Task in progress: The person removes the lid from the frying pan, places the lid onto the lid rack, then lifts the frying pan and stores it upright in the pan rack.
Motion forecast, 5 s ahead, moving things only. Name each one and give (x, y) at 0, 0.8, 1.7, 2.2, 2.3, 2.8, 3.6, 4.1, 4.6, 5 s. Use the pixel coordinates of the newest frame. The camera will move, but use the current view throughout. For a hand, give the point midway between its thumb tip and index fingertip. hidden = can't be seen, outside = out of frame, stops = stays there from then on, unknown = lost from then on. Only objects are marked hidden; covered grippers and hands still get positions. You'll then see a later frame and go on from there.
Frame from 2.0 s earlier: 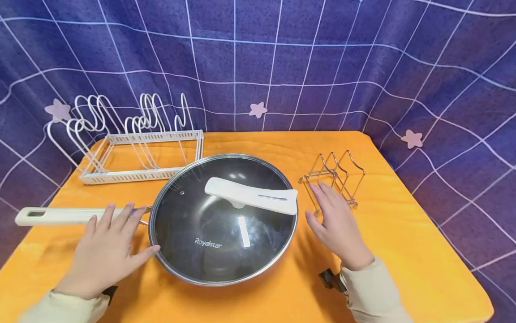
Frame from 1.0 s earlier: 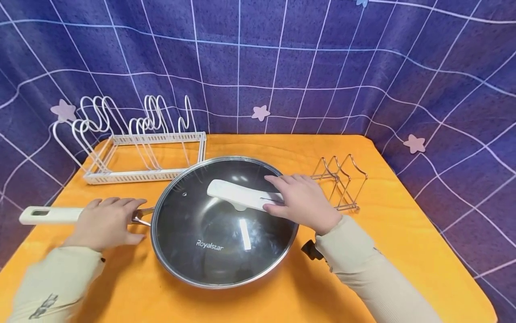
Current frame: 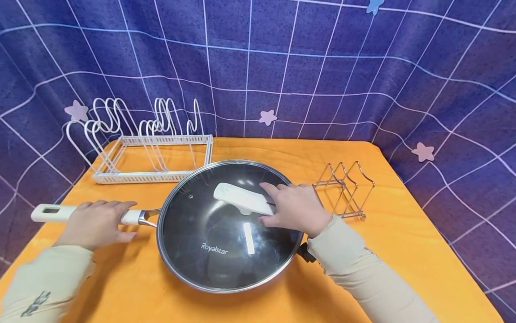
glass lid with white handle: (231, 225) (230, 225) (230, 227) (231, 226) (231, 226) (231, 227) (237, 215) (241, 204) (246, 178) (256, 173)
left hand: (131, 218) (121, 217) (120, 218) (121, 218) stops
right hand: (256, 201) (257, 205) (251, 207) (255, 205) (255, 205) (256, 206) (263, 202) (270, 197) (281, 187) (289, 182)

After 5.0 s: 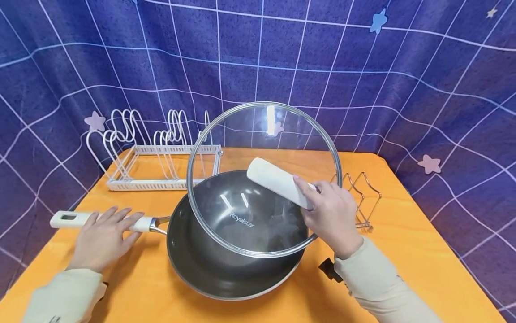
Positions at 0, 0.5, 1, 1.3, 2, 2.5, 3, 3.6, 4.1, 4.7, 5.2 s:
glass lid with white handle: (264, 179) (283, 172) (301, 167) (309, 166) (335, 159) (354, 160) (361, 160) (378, 161) (394, 163) (408, 163) hidden
left hand: (136, 224) (136, 224) (136, 224) (138, 222) (183, 210) (214, 216) (220, 219) (244, 213) (258, 213) unknown
right hand: (296, 189) (311, 183) (326, 176) (332, 177) (358, 172) (375, 171) (381, 172) (399, 175) (406, 176) (428, 180) unknown

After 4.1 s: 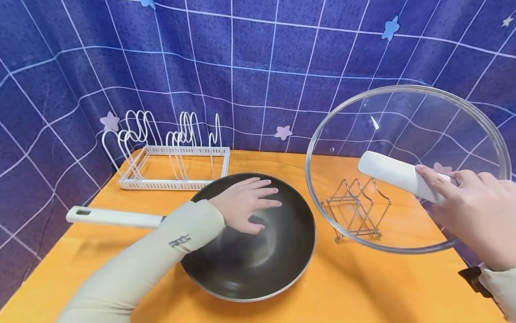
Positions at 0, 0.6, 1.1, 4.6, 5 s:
glass lid with white handle: (406, 169) (421, 169) hidden (486, 178) (488, 182)
right hand: (418, 182) (441, 186) unknown

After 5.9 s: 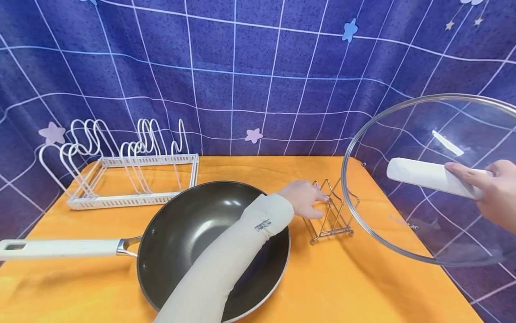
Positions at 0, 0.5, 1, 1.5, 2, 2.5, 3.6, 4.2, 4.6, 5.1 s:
glass lid with white handle: (437, 181) (433, 183) (428, 184) (421, 189) (418, 197) (414, 201) (407, 195) (405, 194) (401, 191) (398, 189)

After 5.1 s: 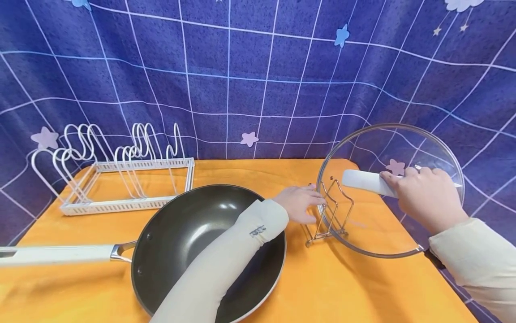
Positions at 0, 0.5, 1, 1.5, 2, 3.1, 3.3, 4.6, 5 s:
glass lid with white handle: (390, 189) (390, 189) (388, 188) (385, 186) stops
left hand: (316, 210) (316, 209) (316, 210) (316, 210) (315, 209) (317, 212) (311, 212) (162, 240) (127, 243)
right hand: (387, 181) (386, 187) (384, 188) (380, 186) (375, 179) (369, 189) (365, 193) (290, 244) (281, 250)

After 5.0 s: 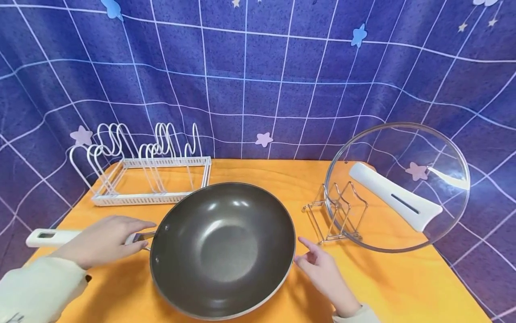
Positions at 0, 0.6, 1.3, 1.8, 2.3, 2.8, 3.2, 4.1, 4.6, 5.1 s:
black frying pan with white handle: (223, 249) (224, 248) (225, 246) (234, 234) (238, 230) (241, 223) (242, 208) (252, 193) (254, 189) (253, 178)
left hand: (148, 233) (131, 241) (130, 243) (142, 237) (146, 233) (139, 245) (145, 237) (168, 224) (155, 228) (160, 228)
right hand: (291, 248) (283, 248) (284, 244) (290, 228) (293, 234) (293, 231) (293, 220) (298, 197) (293, 208) (293, 190)

